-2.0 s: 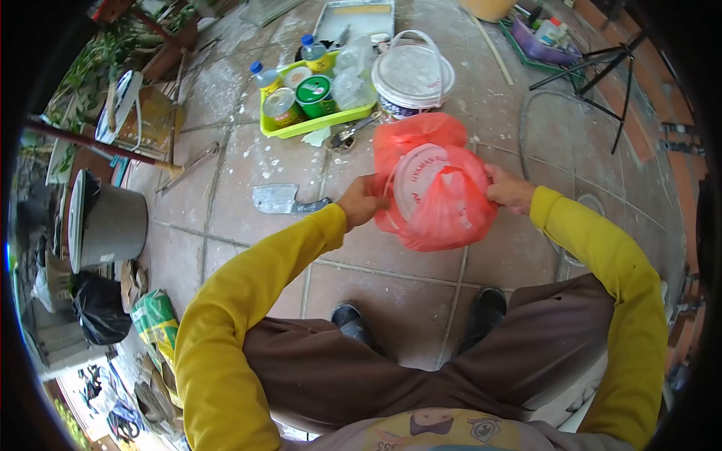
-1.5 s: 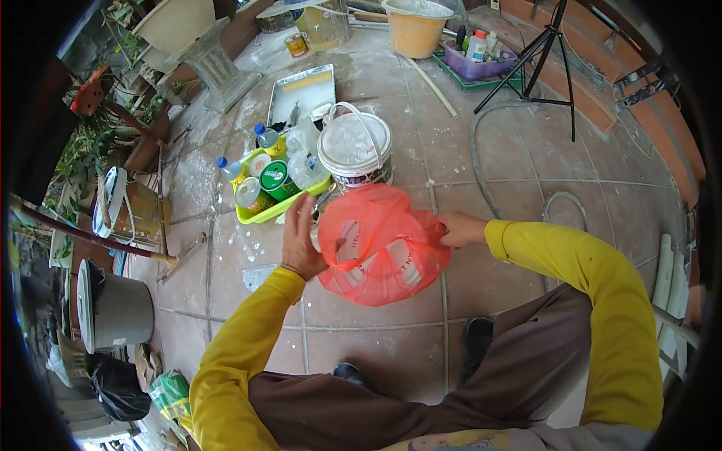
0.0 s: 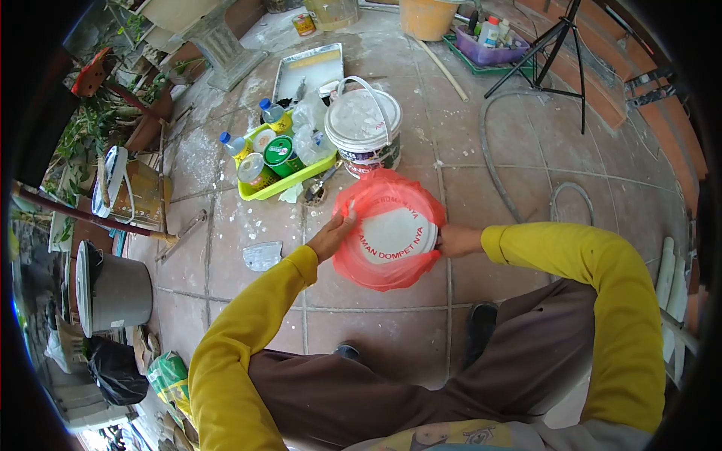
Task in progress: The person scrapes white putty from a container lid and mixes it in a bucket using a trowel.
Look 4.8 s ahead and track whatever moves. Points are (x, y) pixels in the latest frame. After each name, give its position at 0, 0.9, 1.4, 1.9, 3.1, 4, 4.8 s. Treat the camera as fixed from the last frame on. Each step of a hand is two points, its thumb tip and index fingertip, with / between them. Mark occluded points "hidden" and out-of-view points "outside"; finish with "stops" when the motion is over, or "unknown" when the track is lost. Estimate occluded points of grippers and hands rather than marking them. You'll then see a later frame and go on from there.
paint bucket with red-lettered white lid: (390, 231) (361, 237) (355, 238) (346, 230) (346, 230) (346, 230) (362, 231)
red plastic bag: (388, 225) (362, 243) (352, 243) (355, 243) (430, 244) stops
cleaver with black handle: (266, 256) (266, 256) (266, 256) (266, 256) (250, 255) (362, 191) (472, 206)
left hand: (355, 214)/(350, 201) (321, 239)/(316, 237) (303, 199)/(310, 211) (304, 218)/(301, 214) (281, 252)/(277, 245) (400, 179)/(377, 156) (379, 273)/(383, 235)
right hand: (434, 250)/(433, 244) (396, 216)/(402, 216) (406, 263)/(394, 233) (406, 227)/(394, 216) (442, 223)/(424, 200) (425, 139)/(392, 155) (471, 216)/(469, 227)

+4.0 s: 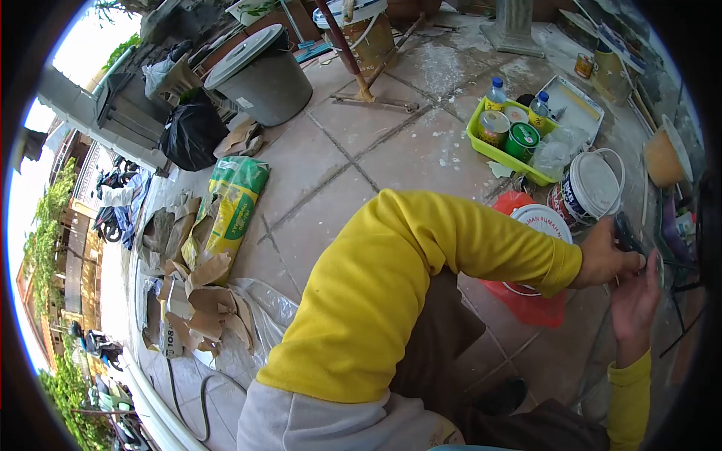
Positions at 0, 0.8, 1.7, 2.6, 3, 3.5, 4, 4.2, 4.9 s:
paint bucket with red-lettered white lid: (539, 229) (545, 252) (515, 243) (511, 241) (514, 242) (511, 238) (508, 234) (504, 230) (504, 229)
cleaver with black handle: (634, 244) (631, 315) (625, 300) (623, 304) (626, 311) (626, 323) (619, 306) (623, 303) (621, 298)
left hand: (637, 258)/(625, 229) (530, 289)/(559, 270) (536, 231)/(536, 209) (532, 228)/(533, 207) (533, 230)/(535, 208) (527, 217)/(518, 211) (539, 201)/(530, 206) (535, 197)/(529, 204) (534, 195)/(527, 205)
right hand: (656, 253)/(636, 240) (605, 318)/(595, 323) (580, 289)/(576, 288) (577, 294)/(573, 292) (581, 301)/(578, 298) (580, 317)/(579, 313) (571, 304)/(569, 300) (576, 298)/(574, 292) (575, 291)/(574, 285)

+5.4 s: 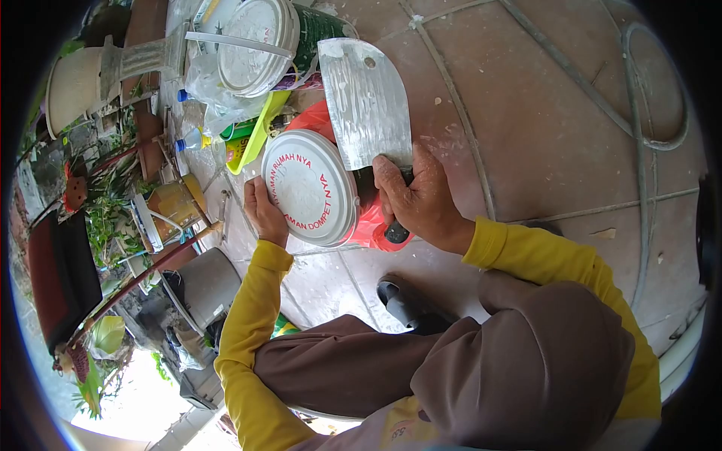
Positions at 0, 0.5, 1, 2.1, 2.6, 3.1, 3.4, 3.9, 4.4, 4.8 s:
paint bucket with red-lettered white lid: (316, 187) (316, 186) (316, 186) (323, 182) (323, 178) (331, 176) (332, 176) (332, 178) (343, 182) (344, 182)
cleaver with black handle: (369, 116) (362, 117) (377, 119) (385, 115) (377, 105) (398, 110) (389, 106) (388, 84) (426, 111) (439, 132)
left hand: (256, 178)/(269, 182) (256, 178)/(268, 183) (257, 179)/(269, 183) (262, 168)/(274, 170) (261, 167)/(272, 169) (268, 156)/(276, 162) (269, 156)/(277, 163) (266, 167)/(281, 169) (273, 165)/(293, 172) (273, 164)/(294, 170)
right hand: (378, 167)/(377, 150) (371, 172)/(375, 151) (371, 171)/(374, 151) (388, 163)/(393, 153) (381, 146)/(385, 137) (405, 163)/(405, 148) (394, 140)/(400, 134) (387, 129)/(395, 127) (422, 165)/(428, 140) (431, 193)/(430, 171)

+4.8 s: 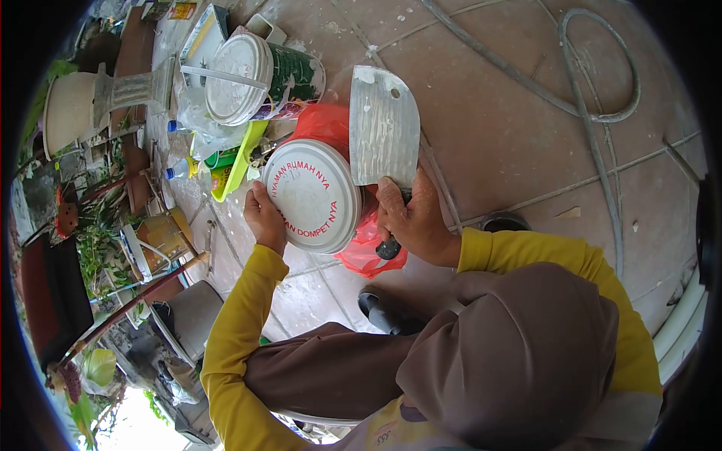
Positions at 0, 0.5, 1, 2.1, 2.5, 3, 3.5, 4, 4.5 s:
cleaver with black handle: (384, 136) (390, 149) (388, 151) (387, 140) (377, 125) (363, 111) (369, 105) (368, 102) (376, 98)
right hand: (382, 186)/(381, 170) (387, 196)/(386, 178) (388, 194)/(389, 183) (384, 184)/(382, 174) (376, 166)/(379, 160) (365, 148)/(371, 148) (368, 147)/(373, 143) (365, 134)/(372, 139) (372, 130)/(377, 128)

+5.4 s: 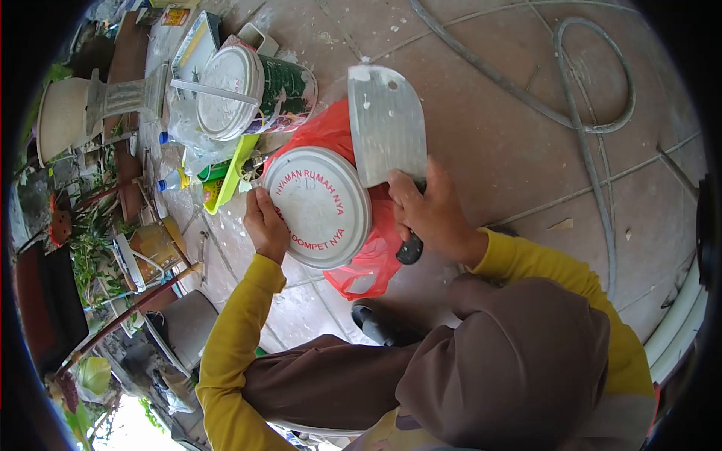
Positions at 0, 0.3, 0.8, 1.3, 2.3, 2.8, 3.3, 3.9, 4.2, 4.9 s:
paint bucket with red-lettered white lid: (319, 207) (317, 204) (316, 204) (314, 204) (323, 202) (335, 208) (341, 212) (346, 213) (349, 211) (363, 216)
cleaver with black handle: (389, 138) (383, 126) (385, 127) (383, 123) (370, 97) (389, 107) (376, 105) (383, 106) (390, 103) (411, 107)
left hand: (260, 191)/(271, 197) (260, 189)/(270, 194) (255, 193)/(267, 197) (257, 205)/(274, 207) (266, 191)/(279, 199) (275, 183)/(286, 196) (280, 187)/(284, 193) (283, 200)/(284, 198) (290, 196)/(287, 193) (296, 187)/(298, 186)
right hand: (390, 175)/(396, 176) (384, 167)/(390, 168) (388, 170)/(390, 160) (386, 167)/(385, 162) (376, 135)/(375, 134) (391, 141)/(390, 135) (387, 140)/(389, 141) (401, 141)/(396, 142) (410, 139)/(409, 144) (423, 143)/(421, 147)

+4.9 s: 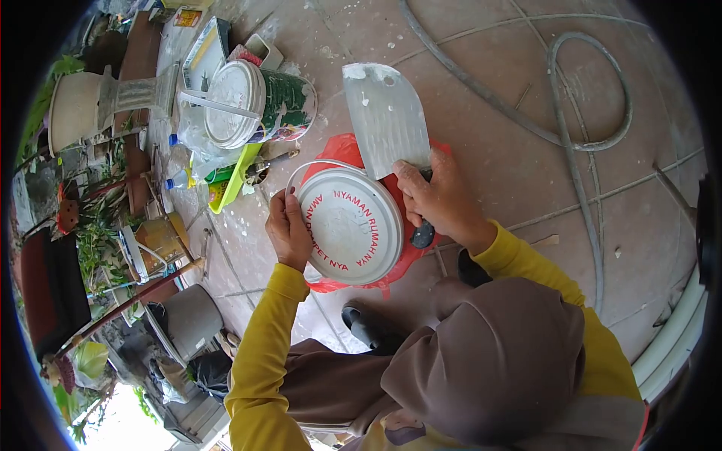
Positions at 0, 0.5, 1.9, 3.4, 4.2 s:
cleaver with black handle: (390, 131) (413, 155) (388, 137) (369, 131) (382, 135)
left hand: (290, 197)/(293, 195) (281, 203)/(272, 195) (295, 255)/(309, 241) (287, 243)/(302, 240) (288, 241)/(307, 236)
right hand: (400, 164)/(398, 167) (413, 195)/(411, 191) (396, 175)/(399, 177) (381, 169)/(384, 160) (394, 176)/(397, 174)

